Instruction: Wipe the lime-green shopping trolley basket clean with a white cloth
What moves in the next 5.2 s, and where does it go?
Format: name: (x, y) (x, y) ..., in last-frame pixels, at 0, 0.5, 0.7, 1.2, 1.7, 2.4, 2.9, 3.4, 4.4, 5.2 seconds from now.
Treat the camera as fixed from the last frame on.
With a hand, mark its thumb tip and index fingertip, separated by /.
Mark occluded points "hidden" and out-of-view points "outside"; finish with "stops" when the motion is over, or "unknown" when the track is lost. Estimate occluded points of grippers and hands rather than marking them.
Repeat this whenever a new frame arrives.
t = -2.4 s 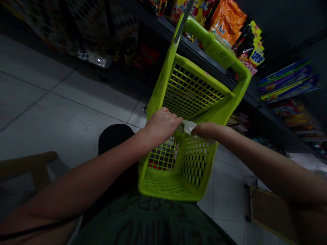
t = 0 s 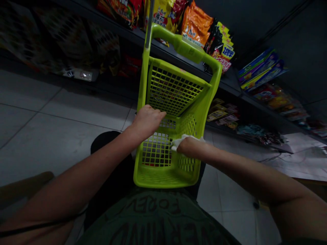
lime-green shopping trolley: (171, 119) (170, 123) (167, 123) (167, 124) (165, 127) (162, 126) (167, 121) (168, 120) (173, 132) (176, 135)
white cloth: hidden (190, 166) (204, 95) (181, 156) (202, 131) (189, 160) (201, 109) (193, 142) (189, 141) (207, 134)
left hand: (159, 117)/(165, 116) (155, 119)/(165, 116) (153, 117)/(164, 115) (150, 115)/(163, 112) (149, 112)/(157, 106) (182, 122)/(175, 110) (189, 126)/(182, 116) (189, 129)/(183, 117) (175, 150)/(176, 141) (191, 151)/(186, 140)

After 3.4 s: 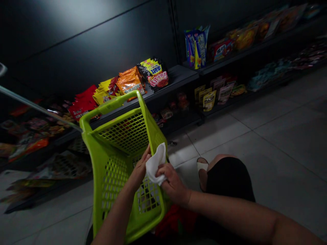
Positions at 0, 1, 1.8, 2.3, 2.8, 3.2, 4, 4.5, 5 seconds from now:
lime-green shopping trolley: (125, 163) (130, 171) (134, 172) (127, 168) (113, 162) (120, 158) stops
white cloth: (156, 165) (156, 164) (172, 144) (160, 126) (146, 154) (148, 138) (161, 182) (163, 184) (152, 144)
left hand: (150, 154)/(149, 145) (136, 189)/(145, 175) (152, 178)/(158, 164) (145, 167)/(148, 157) (136, 147)/(136, 142) (141, 143)/(141, 138) (139, 146)/(139, 140) (138, 146)/(139, 140) (141, 145)/(141, 139)
right hand: (161, 180)/(156, 178) (158, 174)/(149, 174) (169, 158)/(165, 149) (154, 140)/(152, 129) (148, 164)/(147, 161) (148, 142)/(146, 136) (164, 205)/(161, 208) (166, 189)/(163, 190) (152, 150)/(149, 144)

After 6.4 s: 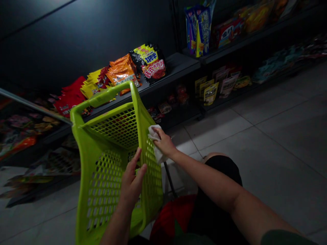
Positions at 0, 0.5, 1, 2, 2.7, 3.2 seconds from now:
white cloth: (155, 137) (153, 148) (160, 145) (161, 140) (149, 154) (152, 164)
right hand: (155, 142)/(152, 130) (150, 134)/(150, 131) (159, 138)/(158, 131) (160, 144)/(159, 137) (152, 163)/(150, 154) (154, 173)/(151, 164)

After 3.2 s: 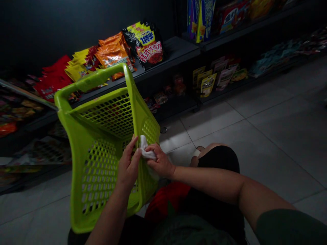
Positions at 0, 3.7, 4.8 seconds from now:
lime-green shopping trolley: (108, 143) (125, 139) (122, 142)
left hand: (140, 150)/(137, 137) (145, 162)/(148, 161) (142, 166)/(145, 167)

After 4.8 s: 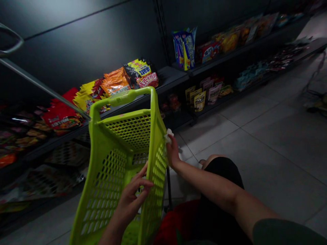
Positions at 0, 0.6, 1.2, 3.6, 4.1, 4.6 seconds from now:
lime-green shopping trolley: (128, 163) (132, 164) (119, 177) (119, 182) (111, 188) (105, 191)
white cloth: hidden (144, 156) (147, 161) hidden (168, 147) (144, 147)
left hand: (148, 186)/(151, 188) (149, 195)/(152, 195) (119, 218)/(125, 190) (150, 155)/(156, 147) (147, 154)/(156, 146) (133, 154)/(151, 145)

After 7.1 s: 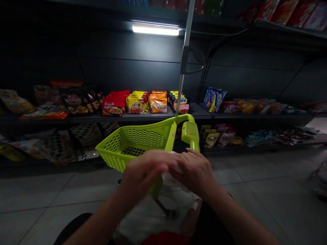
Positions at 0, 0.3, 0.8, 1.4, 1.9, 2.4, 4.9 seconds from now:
lime-green shopping trolley: (148, 144) (142, 147) (139, 148) (140, 147) (142, 148) (144, 147) (148, 146)
white cloth: (174, 174) (174, 170) (178, 126) (179, 128) (175, 171) (153, 184) hidden
left hand: (155, 152)/(162, 145) (157, 148)/(161, 151) (153, 152)/(157, 153) (156, 144)/(159, 143) (158, 143)/(161, 145) (158, 142)/(161, 146) (150, 154)/(151, 161)
right hand: (170, 167)/(173, 159) (182, 173)/(174, 163) (178, 127)/(173, 122) (180, 121)/(179, 125) (179, 177)/(188, 165) (164, 173)/(166, 164) unknown

